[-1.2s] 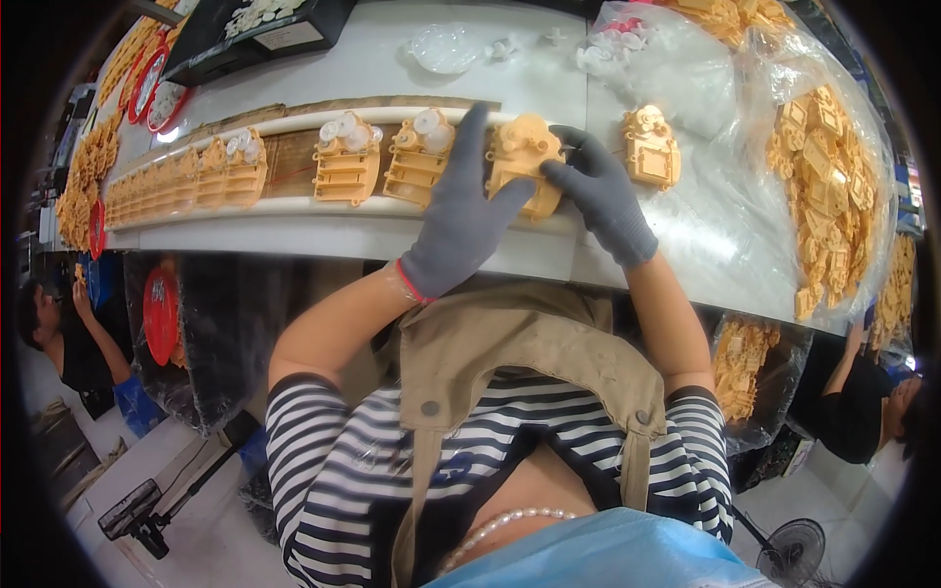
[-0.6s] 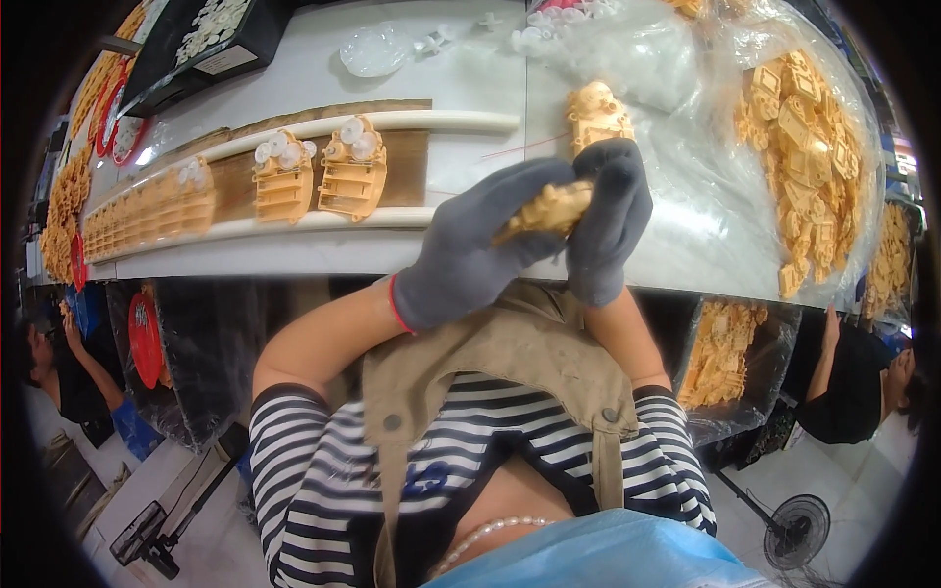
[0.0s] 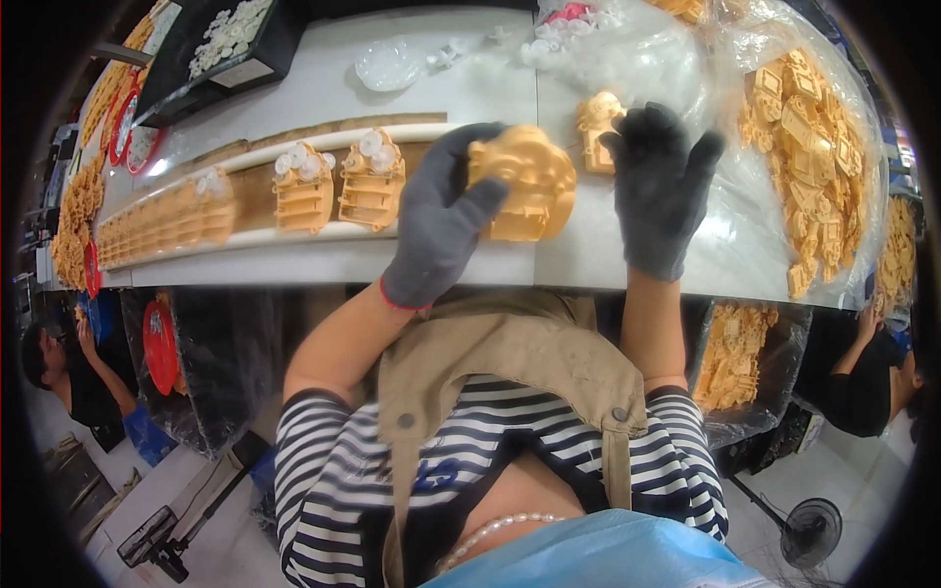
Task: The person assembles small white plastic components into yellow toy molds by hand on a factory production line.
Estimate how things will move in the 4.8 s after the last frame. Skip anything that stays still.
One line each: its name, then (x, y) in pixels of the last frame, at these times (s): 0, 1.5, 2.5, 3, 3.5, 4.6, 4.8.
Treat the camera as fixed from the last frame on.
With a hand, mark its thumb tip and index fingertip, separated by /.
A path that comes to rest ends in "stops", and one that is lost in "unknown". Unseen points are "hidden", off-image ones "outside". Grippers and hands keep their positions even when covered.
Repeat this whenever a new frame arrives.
yellow toy mold with cover: (522, 184) (629, 132) (623, 126) stops
yellow toy mold with white gears: (372, 179) (372, 179) (430, 168) (431, 183) (431, 183) (437, 177) (450, 173)
flat yellow plastic cover: hidden hidden (541, 159) (517, 223) stops
left hand: (510, 185)/(497, 126) (619, 175)/(649, 114) (472, 258)/(457, 208) (388, 202)/(361, 168) (326, 209)/(304, 186) (441, 188)/(385, 111) (446, 177)/(393, 107)
right hand: (718, 159)/(630, 111) (756, 126)/(756, 107) (594, 170)/(592, 165) (605, 170)/(622, 176) (355, 145)/(353, 138) (458, 118)/(454, 101) (472, 121)/(473, 112)

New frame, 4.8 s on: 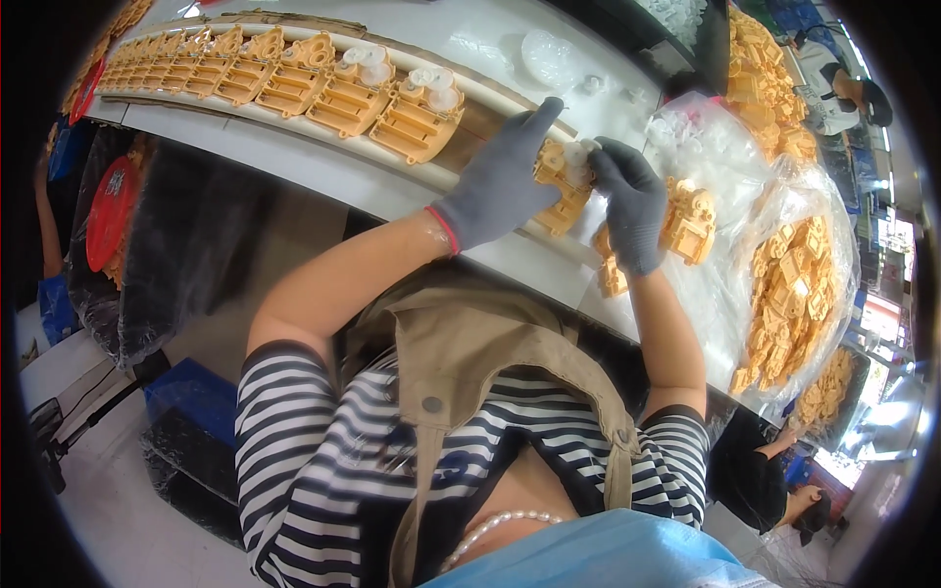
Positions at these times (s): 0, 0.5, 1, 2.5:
yellow toy mold with white gears: (563, 185) (573, 199) (585, 211) (583, 218)
left hand: (557, 186)/(549, 100) (561, 189)/(572, 165) (555, 213)/(583, 202) (567, 219)/(589, 205)
right hand: (597, 153)/(595, 144) (612, 165)/(612, 152) (614, 174)/(618, 157) (617, 190)/(616, 173)

